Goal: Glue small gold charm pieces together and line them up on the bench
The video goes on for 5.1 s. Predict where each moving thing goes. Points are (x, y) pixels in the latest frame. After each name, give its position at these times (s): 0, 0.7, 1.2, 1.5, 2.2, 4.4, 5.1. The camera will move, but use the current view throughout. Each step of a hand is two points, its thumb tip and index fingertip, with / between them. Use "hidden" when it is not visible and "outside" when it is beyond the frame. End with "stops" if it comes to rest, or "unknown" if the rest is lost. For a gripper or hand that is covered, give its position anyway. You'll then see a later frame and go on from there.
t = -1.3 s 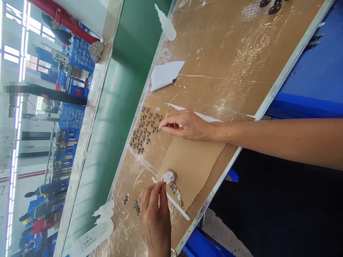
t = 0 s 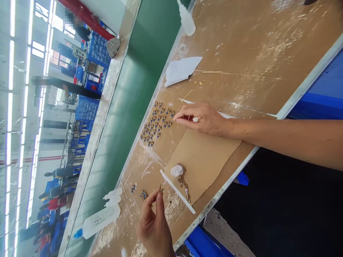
small gold and blue charm: (161, 189) (170, 207) (170, 205) (171, 205) (171, 203) (193, 239) (179, 215)
left hand: (160, 194)/(156, 193) (168, 215)/(168, 213) (170, 210)/(170, 209) (170, 209)/(169, 208) (170, 207)/(170, 207) (186, 239)/(192, 245) (170, 220)/(170, 217)
right hand: (178, 120)/(177, 126) (179, 127)/(176, 131) (178, 127)/(176, 129) (178, 127)/(178, 129) (177, 126)/(176, 130) (198, 244)/(195, 241) (185, 212)/(178, 207)

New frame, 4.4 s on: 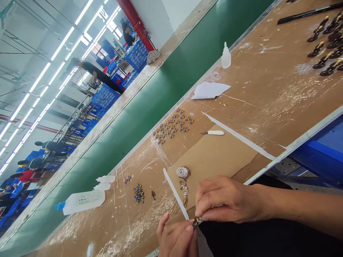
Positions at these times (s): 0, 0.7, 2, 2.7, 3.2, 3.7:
small gold and blue charm: (196, 222) (181, 204) hidden hidden hidden hidden
left hand: (185, 224)/(192, 230) (173, 205)/(171, 205) (145, 142)/(145, 145) outside outside (120, 251)/(119, 242)
right hand: (205, 220)/(200, 221) (200, 189)/(192, 186) (207, 137)/(201, 136) (203, 140)/(202, 141) stops

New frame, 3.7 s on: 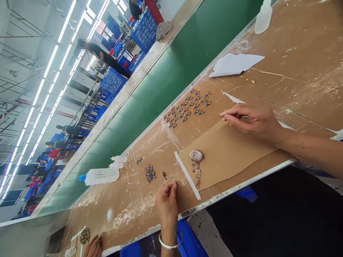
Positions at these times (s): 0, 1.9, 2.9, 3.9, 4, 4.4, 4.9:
small gold and blue charm: hidden hidden (158, 182) (160, 194) (163, 196) (168, 197) (180, 171)
left hand: (134, 218)/(133, 211) (143, 172)/(144, 173) (158, 186)/(155, 181) (89, 226)/(87, 217) (78, 232)/(80, 223) (88, 235)/(97, 231) (176, 174)/(175, 172)
right hand: (227, 117)/(221, 120) (224, 120)/(221, 122) (225, 119)/(221, 121) (224, 121)/(221, 122) (223, 122)/(220, 122) (222, 123)/(222, 123) (223, 119)/(218, 121)

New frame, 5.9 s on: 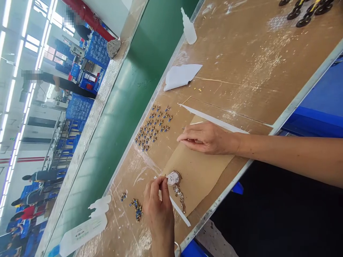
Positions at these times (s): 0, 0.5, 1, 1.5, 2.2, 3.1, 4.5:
small gold and blue charm: (166, 177) (166, 176) (154, 209) (158, 213) (163, 217) (164, 215) outside
left hand: (165, 181)/(166, 180) (166, 181)/(167, 180) (154, 214)/(151, 215) unknown
right hand: (184, 141)/(181, 143) (184, 141)/(180, 143) (186, 141)/(182, 146) (185, 144)/(181, 148) (185, 143)/(181, 147) (185, 143)/(181, 146) outside

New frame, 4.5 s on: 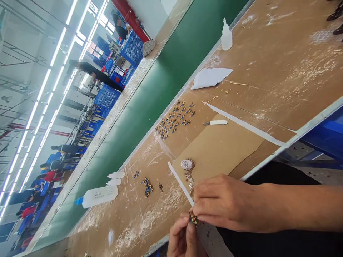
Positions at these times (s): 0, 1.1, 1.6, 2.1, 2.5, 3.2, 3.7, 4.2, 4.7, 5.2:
small gold and blue charm: (193, 218) (207, 224) (202, 222) (179, 193) (166, 136) hidden hidden hidden hidden hidden
left hand: (190, 224)/(185, 220) (203, 237)/(210, 235) (198, 224)/(201, 228) (171, 185)/(168, 183) (168, 136)/(167, 138) (152, 188)/(153, 189) (161, 196)/(163, 193) (162, 195)/(164, 194) (177, 203)/(179, 198) outside
right hand: (202, 218)/(204, 220) (211, 217)/(203, 218) (210, 218)/(205, 220) (204, 174)/(197, 175) (207, 128)/(200, 130) (206, 132)/(202, 133) stops

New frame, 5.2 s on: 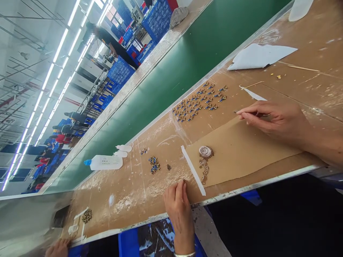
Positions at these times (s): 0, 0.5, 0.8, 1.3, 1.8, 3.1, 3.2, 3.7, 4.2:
left hand: (92, 221)/(92, 210) (188, 185)/(191, 178) (102, 218)/(110, 216) (81, 224)/(94, 210) (180, 177)/(183, 176) (182, 185)/(184, 176) (184, 184)/(186, 175) (92, 221)/(100, 202) (84, 215)/(91, 199)

